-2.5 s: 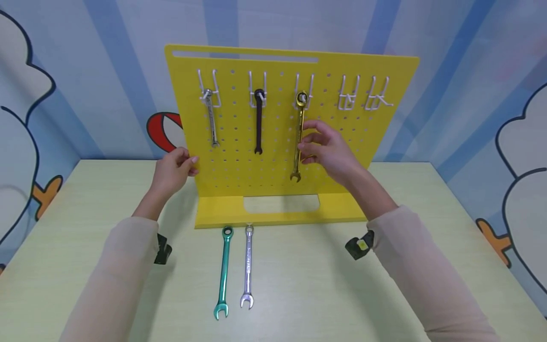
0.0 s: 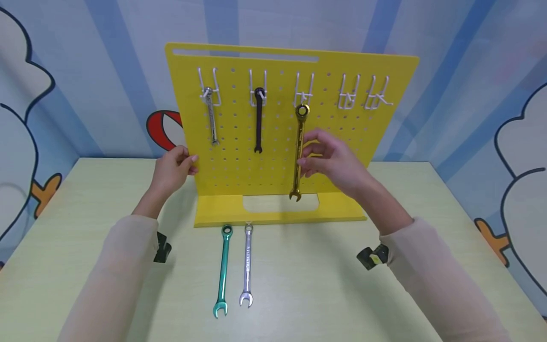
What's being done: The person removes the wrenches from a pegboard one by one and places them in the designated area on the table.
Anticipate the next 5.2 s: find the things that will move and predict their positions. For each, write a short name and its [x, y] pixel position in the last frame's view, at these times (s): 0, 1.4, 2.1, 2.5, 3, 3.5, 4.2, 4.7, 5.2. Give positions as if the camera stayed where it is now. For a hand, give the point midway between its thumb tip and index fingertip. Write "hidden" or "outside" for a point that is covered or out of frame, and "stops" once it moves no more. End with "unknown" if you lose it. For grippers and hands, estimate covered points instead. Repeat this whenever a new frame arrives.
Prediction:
gold wrench: [299, 153] [273, 248] [269, 263] stops
right hand: [297, 154] [273, 238] [269, 253] [269, 254] [273, 250] [277, 235] [281, 209] [278, 197] [281, 178]

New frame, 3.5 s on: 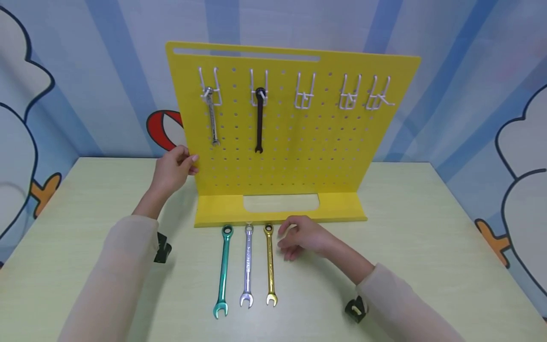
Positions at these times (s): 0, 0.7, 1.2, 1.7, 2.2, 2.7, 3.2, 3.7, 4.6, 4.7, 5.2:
right hand: [278, 235] [282, 209] [279, 197] [281, 178] [280, 161] [273, 149] [268, 136] [264, 131] stops

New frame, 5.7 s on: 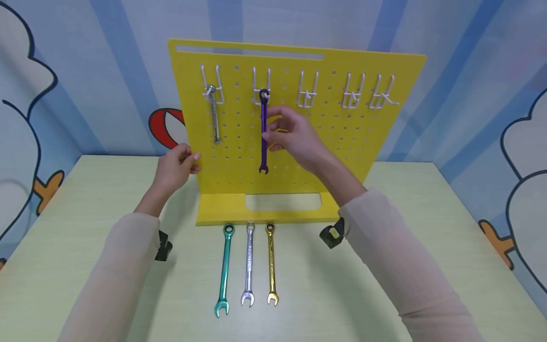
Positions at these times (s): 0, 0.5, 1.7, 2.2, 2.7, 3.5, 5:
dark purple wrench: [264, 131] [267, 137] [270, 142] [275, 156] [283, 182] [290, 222] [292, 255]
right hand: [263, 130] [267, 137] [268, 140] [274, 154] [282, 177] [288, 211] [289, 241]

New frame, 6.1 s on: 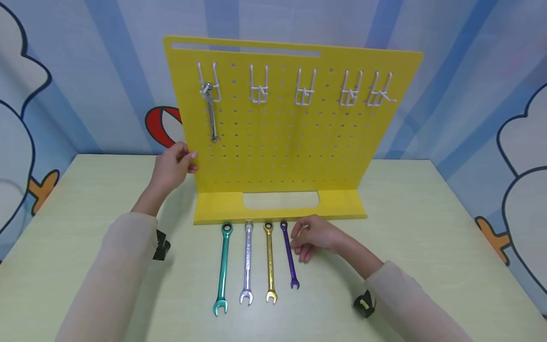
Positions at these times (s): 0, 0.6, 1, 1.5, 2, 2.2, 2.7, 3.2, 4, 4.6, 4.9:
right hand: [289, 237] [288, 242] [282, 233] [274, 217] [269, 209] [268, 203] [257, 184] [247, 166] [226, 138] [220, 129] [220, 128]

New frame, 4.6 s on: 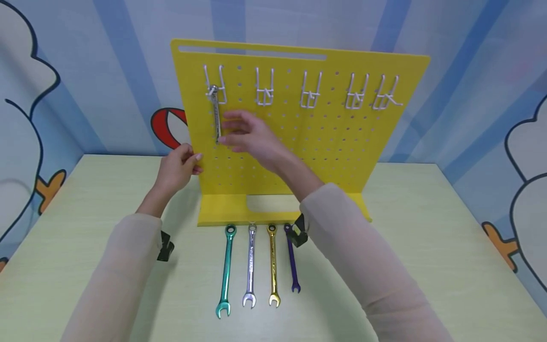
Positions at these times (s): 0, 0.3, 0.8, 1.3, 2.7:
small silver wrench: [217, 115] [216, 117] [214, 122] [213, 127] [228, 143]
right hand: [225, 131] [225, 130] [221, 126] [218, 129] [231, 141]

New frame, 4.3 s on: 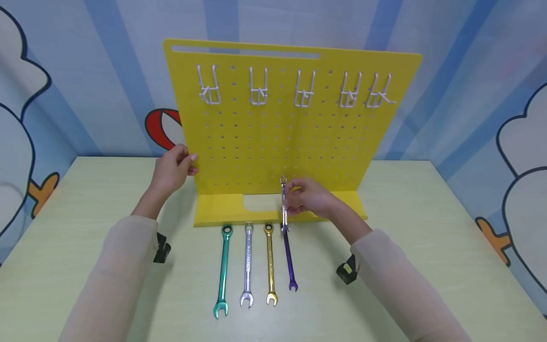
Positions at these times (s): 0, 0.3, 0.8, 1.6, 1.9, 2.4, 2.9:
small silver wrench: [284, 205] [291, 216] [301, 230] [307, 250] stops
right hand: [284, 198] [289, 207] [297, 220] [303, 236] [302, 237] [304, 236] [311, 229]

